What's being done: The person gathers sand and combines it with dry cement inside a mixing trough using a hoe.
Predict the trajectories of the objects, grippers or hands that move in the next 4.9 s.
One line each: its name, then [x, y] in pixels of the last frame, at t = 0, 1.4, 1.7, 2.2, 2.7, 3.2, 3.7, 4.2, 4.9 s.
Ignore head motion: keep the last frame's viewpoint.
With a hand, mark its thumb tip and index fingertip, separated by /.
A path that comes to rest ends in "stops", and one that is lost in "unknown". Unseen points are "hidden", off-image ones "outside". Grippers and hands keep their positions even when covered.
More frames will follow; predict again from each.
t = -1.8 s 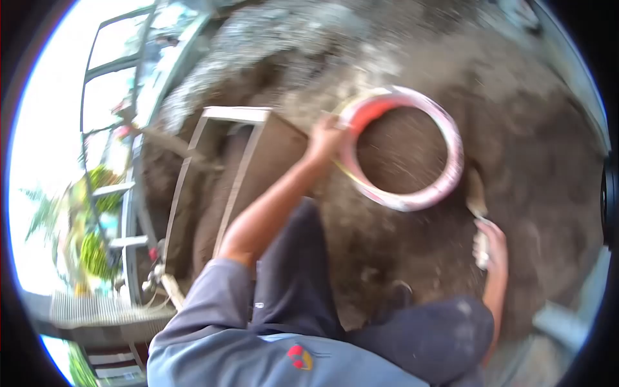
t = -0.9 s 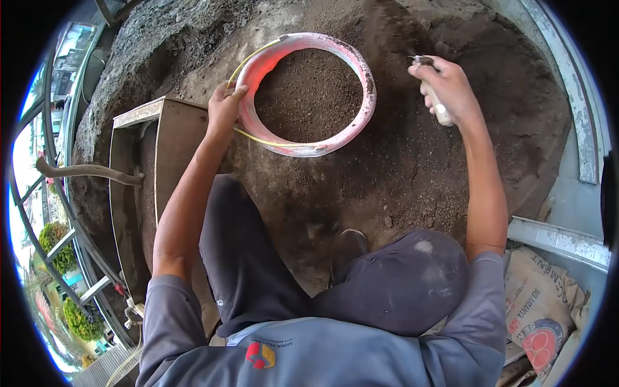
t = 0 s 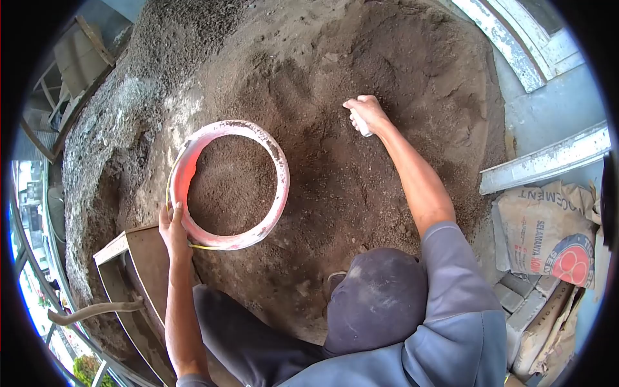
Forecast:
red plastic sand bucket: [229, 185] [230, 185] [229, 184] [230, 188] [230, 185] [230, 184] [227, 186] [195, 214] [183, 383]
metal trowel with pale handle: [358, 116] [320, 114] [324, 110] [245, 148] [358, 148] [350, 118] [231, 139] [397, 180] [399, 189]
left hand: [179, 204]/[173, 200] [177, 204]/[176, 199] [178, 204]/[176, 199] [176, 203]/[175, 199] [178, 204]/[175, 199] [177, 204]/[174, 199] [176, 204]/[177, 200] [144, 209]/[148, 220] unknown
right hand: [345, 104]/[351, 108] [302, 105]/[309, 110] [310, 107]/[316, 111] [262, 161]/[262, 153] [345, 142]/[349, 146] [339, 121]/[340, 122] [249, 174]/[256, 160] [400, 202]/[414, 188] [352, 320]/[348, 308]

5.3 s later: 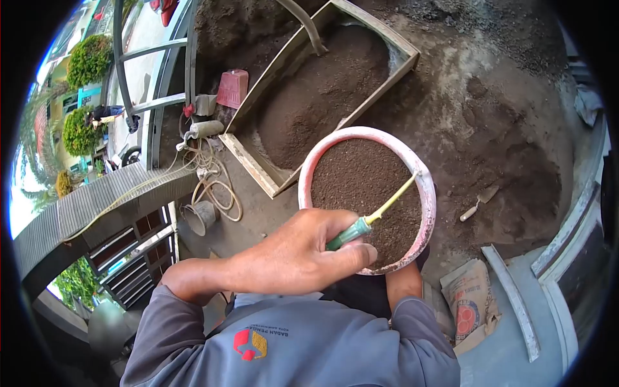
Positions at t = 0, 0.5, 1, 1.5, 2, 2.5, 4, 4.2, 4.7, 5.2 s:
red plastic sand bucket: [367, 198] [330, 128] [292, 114] [262, 118] [377, 119] [473, 149] [466, 142] stops
metal trowel with pale handle: [481, 201] [481, 201] [481, 201] [481, 201] [481, 201] [481, 201] [481, 201] [481, 201] [483, 202] [486, 223]
left hand: [370, 254]/[345, 261] [287, 115]/[287, 111] [249, 115]/[252, 111] [234, 126]/[232, 133] [331, 117]/[336, 110] [471, 149]/[472, 142] [410, 267]/[412, 260] [405, 262]/[404, 255] [424, 252]/[428, 243] [422, 240]/[424, 233]
right hand: [397, 186]/[385, 176] [352, 118]/[341, 116] [330, 92]/[338, 101] [276, 111]/[291, 100] [407, 184]/[410, 183] [412, 249]/[408, 247] [398, 295]/[389, 292] [435, 266]/[428, 263] [466, 207]/[467, 209] [473, 224]/[473, 227]

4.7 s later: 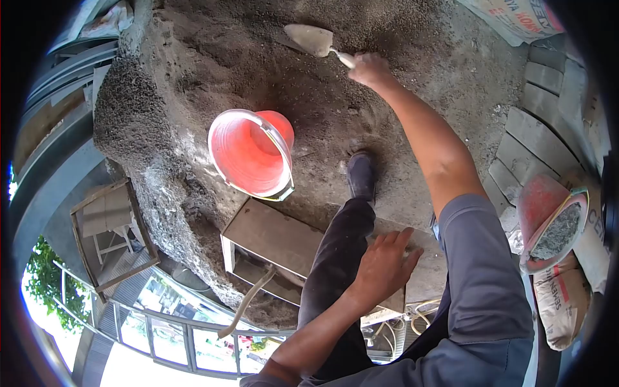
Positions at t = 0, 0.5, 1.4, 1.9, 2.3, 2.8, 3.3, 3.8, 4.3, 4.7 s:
metal trowel with pale handle: [324, 45] [327, 58] hidden hidden hidden hidden hidden hidden hidden [569, 307]
left hand: [418, 253]/[408, 229] [404, 241]/[397, 225] unknown
right hand: [352, 74]/[358, 62] [347, 101]/[356, 88] unknown

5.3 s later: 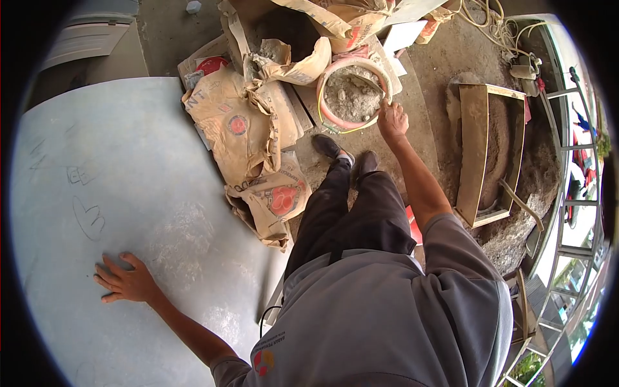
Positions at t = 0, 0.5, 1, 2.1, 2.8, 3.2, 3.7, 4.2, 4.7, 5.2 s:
metal trowel with pale handle: [375, 86] [363, 74] [297, 23] hidden hidden hidden [289, 27] [305, 41] [360, 82] [369, 92]
right hand: [382, 111]/[385, 105] [372, 112]/[376, 98] [288, 33]/[296, 32] [278, 30]/[276, 32] [278, 34]/[269, 39] [287, 35]/[286, 35] [290, 31]/[295, 38] [314, 48]/[317, 56] [373, 98]/[370, 103] [379, 105]/[379, 108]

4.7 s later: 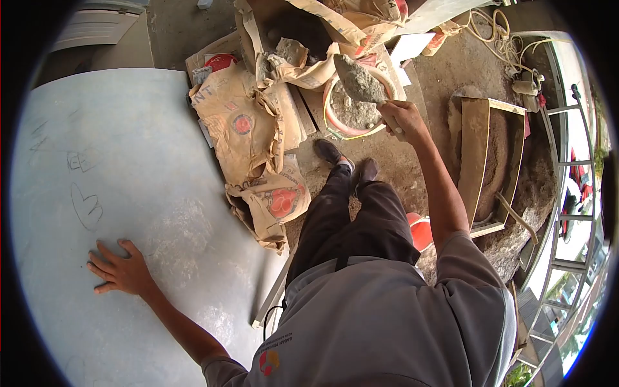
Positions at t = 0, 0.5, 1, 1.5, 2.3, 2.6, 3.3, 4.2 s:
metal trowel with pale handle: [369, 90] [376, 100] [381, 88] [384, 93] [408, 86] [389, 82] [409, 90] hidden
faded pink cement bucket with yellow handle: [356, 104] [356, 104] [356, 104] [356, 104] [356, 104] [356, 104] [365, 99] [406, 133]
left hand: [118, 242]/[99, 245] [120, 245]/[99, 245] [122, 245]/[99, 245] [163, 229]/[141, 227] [327, 176]/[315, 163] [335, 142]/[321, 137] [344, 116]/[342, 117] [379, 145]/[377, 123]
right hand: [382, 106]/[379, 111] [384, 114]/[385, 117] [391, 111]/[389, 104] [397, 118]/[396, 105] [412, 104]/[413, 100] [390, 89]/[388, 89] [394, 133]/[395, 125] [439, 132]/[434, 140]

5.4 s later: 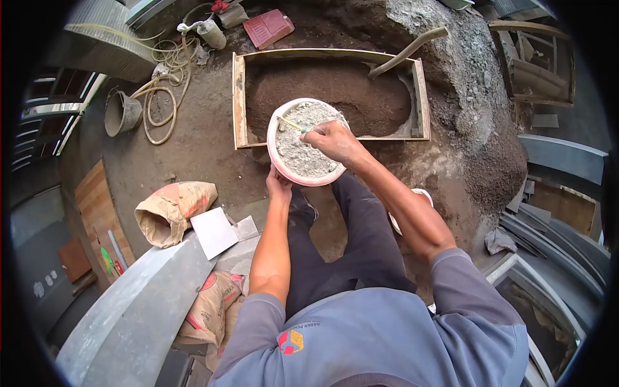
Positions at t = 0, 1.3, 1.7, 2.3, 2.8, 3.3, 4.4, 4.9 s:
faded pink cement bucket with yellow handle: [309, 141] [353, 108] [368, 103] [350, 107] [312, 112] [289, 110] [258, 118] [269, 106]
left hand: [271, 164]/[282, 161] [329, 108]/[326, 118] [347, 101]/[341, 111] [324, 114]/[323, 125] [286, 126]/[289, 134] [267, 130]/[271, 140] [235, 128]/[239, 134] [248, 113]/[250, 120]
right hand: [306, 138]/[317, 148] [371, 78]/[372, 92] [387, 75]/[389, 90] [359, 78]/[364, 91] [302, 87]/[314, 98] [270, 91]/[285, 100] [253, 90]/[263, 103] [271, 82]/[280, 99]

